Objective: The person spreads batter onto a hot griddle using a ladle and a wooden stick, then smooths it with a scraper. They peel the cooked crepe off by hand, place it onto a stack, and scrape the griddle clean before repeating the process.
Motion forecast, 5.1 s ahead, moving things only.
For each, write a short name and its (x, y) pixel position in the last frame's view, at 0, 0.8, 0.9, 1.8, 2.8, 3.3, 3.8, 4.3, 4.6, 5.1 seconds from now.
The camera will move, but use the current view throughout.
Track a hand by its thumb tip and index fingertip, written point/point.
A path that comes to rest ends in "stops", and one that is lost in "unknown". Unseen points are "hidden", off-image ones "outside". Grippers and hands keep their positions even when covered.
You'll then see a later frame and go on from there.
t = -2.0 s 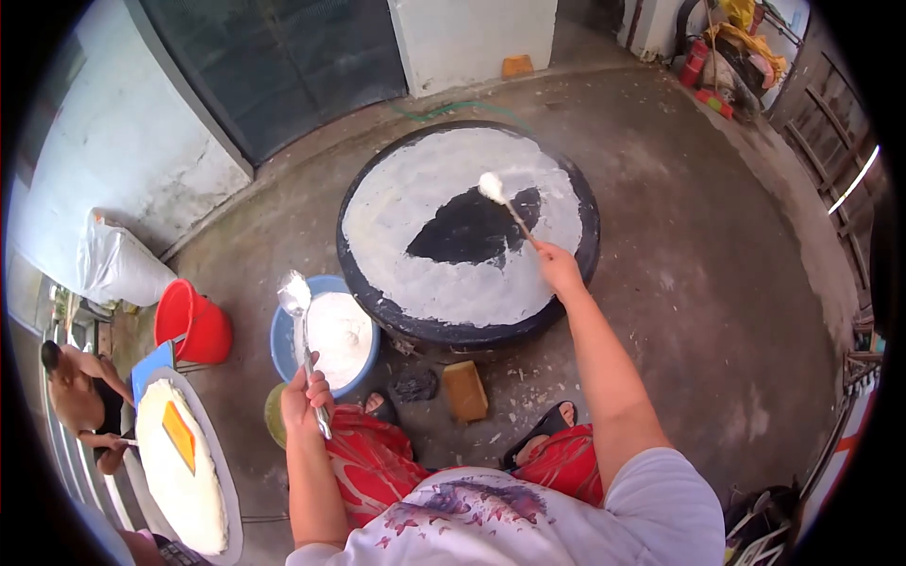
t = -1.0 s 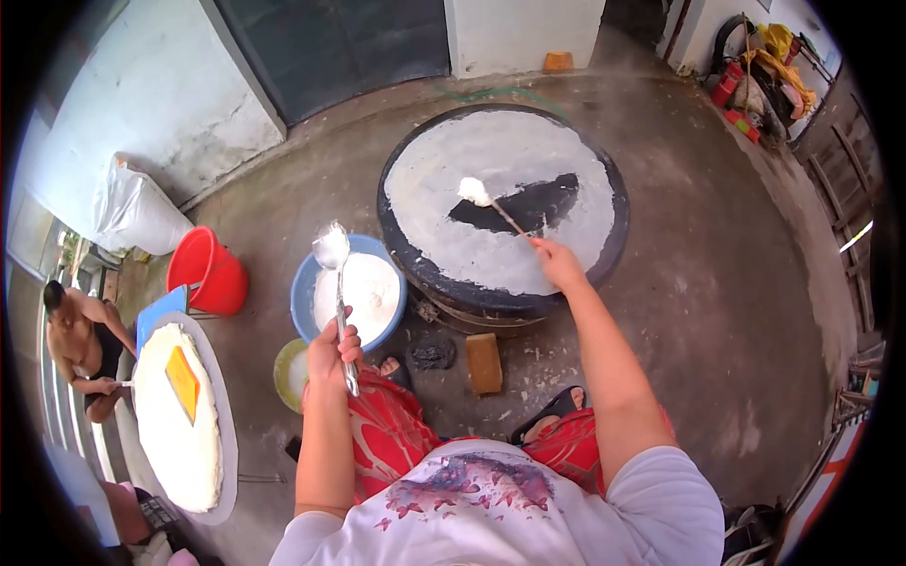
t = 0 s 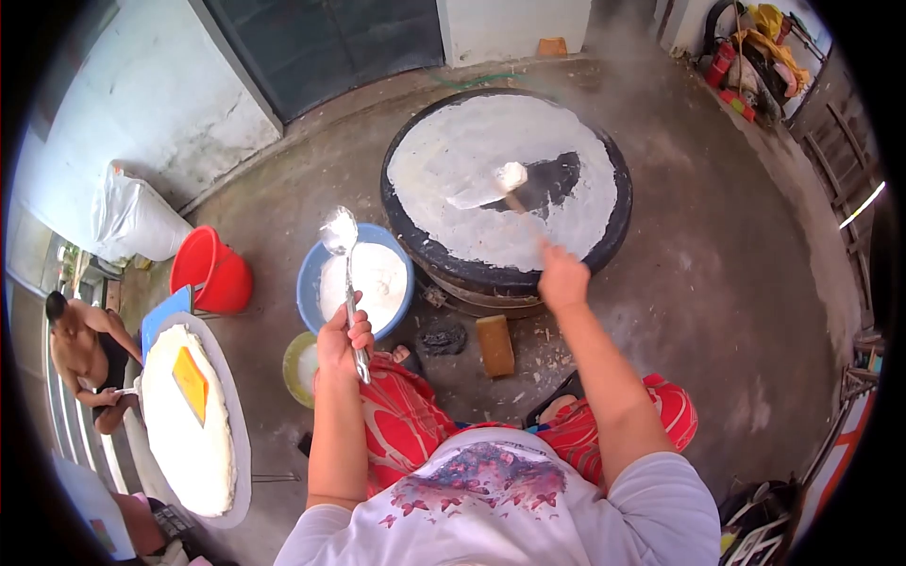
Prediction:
metal ladle: (348, 280) (354, 278) (352, 276) (359, 276) (411, 276) (457, 249) (388, 248) (299, 321) (306, 341) (314, 337)
wooden spreading stick: (538, 233) (589, 214) (602, 209) (595, 237) (550, 272) (503, 286) (484, 295) (569, 313) (560, 306) (548, 306)
left hand: (342, 304)/(356, 294) (347, 304)/(362, 293) (346, 303)/(361, 292) (350, 303)/(366, 293) (400, 307)/(415, 299) (463, 285)/(469, 278) (369, 275)/(396, 263) (289, 345)/(302, 340) (296, 356)/(308, 352) (303, 353)/(315, 352)
right hand: (551, 268)/(547, 245) (600, 253)/(602, 230) (607, 248)/(610, 229) (618, 257)/(612, 247) (559, 298)/(558, 283) (517, 302)/(514, 285) (498, 319)/(493, 300) (579, 324)/(570, 313) (562, 333)/(571, 319) (547, 351)/(561, 310)

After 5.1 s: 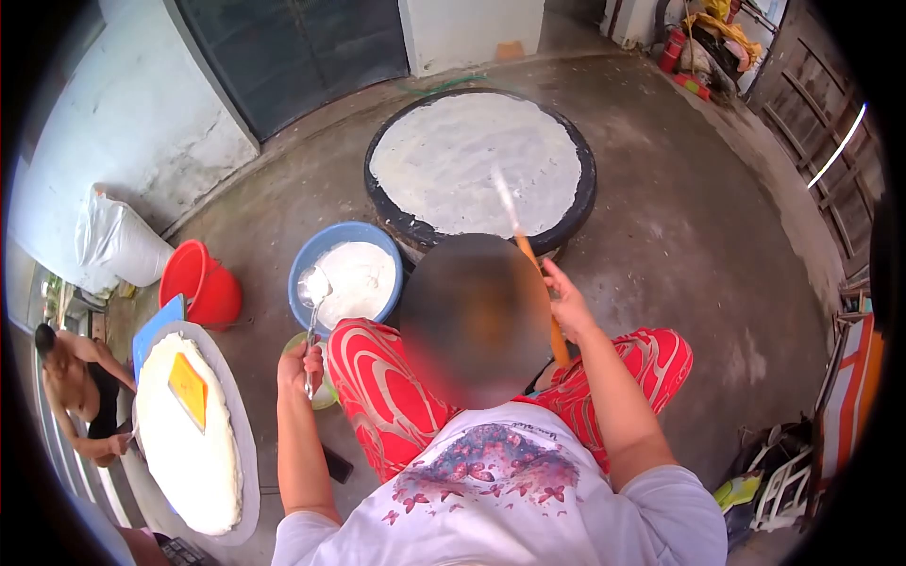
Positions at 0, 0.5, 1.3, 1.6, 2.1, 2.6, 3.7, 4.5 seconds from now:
metal ladle: (313, 323) (313, 330) (315, 325) (302, 308) (302, 311) (306, 314) (319, 319) (334, 312)
wooden spreading stick: (532, 260) (567, 250) (496, 265) (426, 285) (397, 288) (389, 283) (376, 258) (380, 277)
left hand: (303, 340)/(316, 337) (304, 350)/(316, 346) (307, 340)/(317, 336) (302, 338)/(303, 325) (301, 343)/(301, 332) (303, 346)/(307, 335) (311, 343)/(318, 333) (331, 331)/(336, 324)
right hand: (539, 301)/(544, 264) (568, 278)/(571, 252) (521, 289)/(512, 272) (481, 309)/(468, 294) (445, 305)/(432, 293) (438, 301)/(425, 289) (435, 289)/(422, 275) (427, 288)/(416, 278)

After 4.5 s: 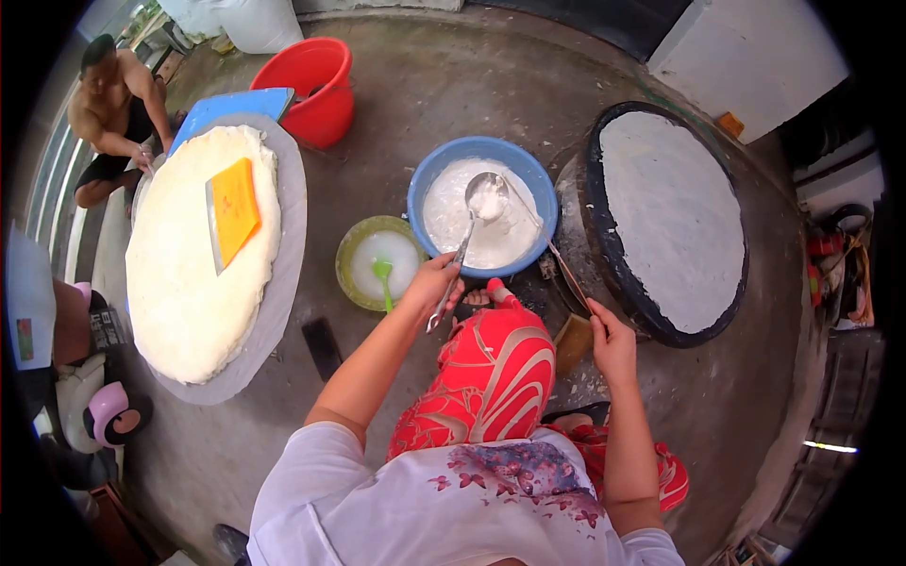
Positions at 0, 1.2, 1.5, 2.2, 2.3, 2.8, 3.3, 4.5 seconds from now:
wooden spreading stick: (565, 269) (448, 270) (450, 259) (445, 262) (444, 270) (513, 216) (518, 223) (518, 223)
left hand: (457, 264)/(461, 255) (383, 306)/(385, 312) (389, 315)/(392, 320) (372, 327)/(368, 333) (386, 326)/(386, 332) (388, 309)/(383, 313) (380, 389)/(374, 376) outside
right hand: (597, 318)/(594, 300) (465, 285)/(459, 262) (470, 272)/(460, 260) (472, 271)/(460, 258) (461, 273)/(453, 263) (539, 269)/(533, 248) (545, 379)/(547, 360) (496, 491)/(490, 478)

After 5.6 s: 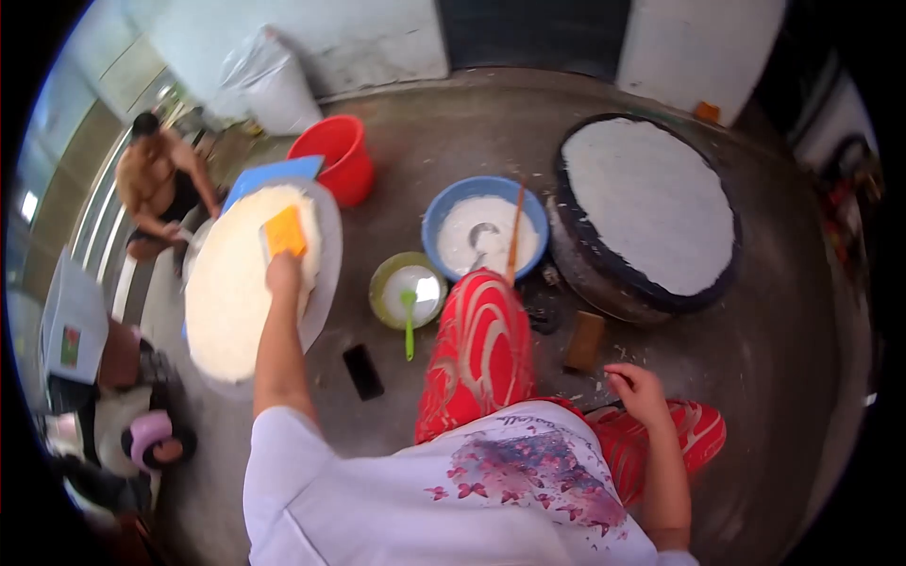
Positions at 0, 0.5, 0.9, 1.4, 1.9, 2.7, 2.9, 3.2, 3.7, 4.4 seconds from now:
yellow scraper: (283, 235) (324, 179) (594, 288) (738, 284) (739, 202) (591, 107) (551, 159) (627, 289) (747, 293) (661, 291)
left hand: (298, 257)/(291, 262) (296, 210)/(298, 207) (550, 294)/(576, 273) (503, 276)/(505, 249) (540, 242)/(529, 229) (527, 233)/(515, 225) (520, 239)/(510, 231) (504, 266)/(495, 257) (503, 281)/(503, 265) (620, 255)/(641, 222)
right hand: (614, 377)/(609, 369) (591, 335)/(599, 310) (615, 307)/(622, 292) (744, 290)/(753, 288) (747, 203)/(757, 197) (610, 106)/(598, 90) (563, 142)/(547, 136) (611, 311)/(612, 311) (747, 297)/(756, 299) (661, 303)/(678, 293)

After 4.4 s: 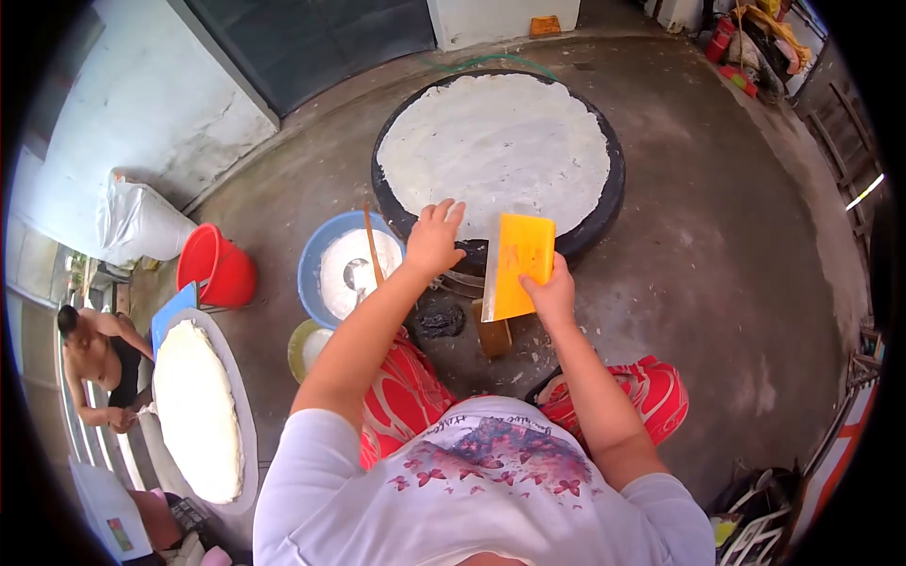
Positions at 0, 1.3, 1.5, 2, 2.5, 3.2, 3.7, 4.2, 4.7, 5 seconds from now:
yellow scraper: (518, 265) (472, 249) (470, 255) (458, 308) (492, 254) (424, 142) (159, 251) (249, 407) (403, 227) (440, 250)
large thin crepe: (493, 156) (497, 157) (508, 142) (495, 163) (490, 161) (267, 145) (133, 267) (192, 410) (208, 412) (203, 414)
left hand: (457, 250)/(462, 206) (444, 187)/(446, 182) (454, 146)/(458, 141) (425, 231)/(434, 218) (417, 217)/(410, 221) (131, 144)/(131, 144) (67, 316)/(65, 307) (211, 493)/(204, 485) (215, 495)/(213, 492) (219, 484)/(210, 476)
right hand: (525, 276)/(543, 253) (499, 271)/(491, 254) (497, 277)/(488, 260) (492, 311)/(474, 295) (547, 259)/(526, 234) (395, 67)/(435, 7) (73, 238)/(74, 227) (195, 377)/(178, 369) (350, 205)/(352, 201) (429, 245)/(431, 254)

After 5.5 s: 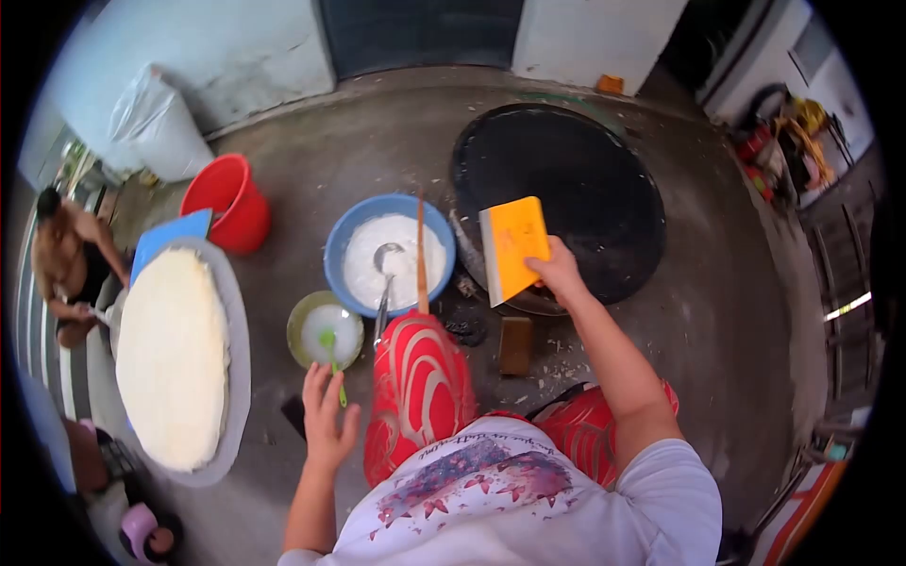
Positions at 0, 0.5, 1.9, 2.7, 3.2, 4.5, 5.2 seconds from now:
wooden spreading stick: (422, 258) (422, 258) (422, 258) (422, 258) (419, 260) (364, 312) (409, 287)
yellow scraper: (515, 249) (598, 192) (380, 341) (198, 315) stops
green plastic spatula: (333, 359) (333, 359) (333, 359) (333, 359) (333, 359) (323, 344) (329, 347)
left hand: (356, 409)/(340, 375) (454, 412)/(425, 350) (334, 365)/(333, 346) (182, 346)/(190, 351) (303, 386)/(297, 374) (329, 373)/(329, 375) (338, 368)/(343, 371)
right hand: (526, 260)/(532, 245) (617, 194)/(618, 194) (431, 381)/(413, 360) (479, 325)/(476, 317) (426, 310)/(427, 313) (402, 309)/(396, 301) (473, 317)/(473, 307)

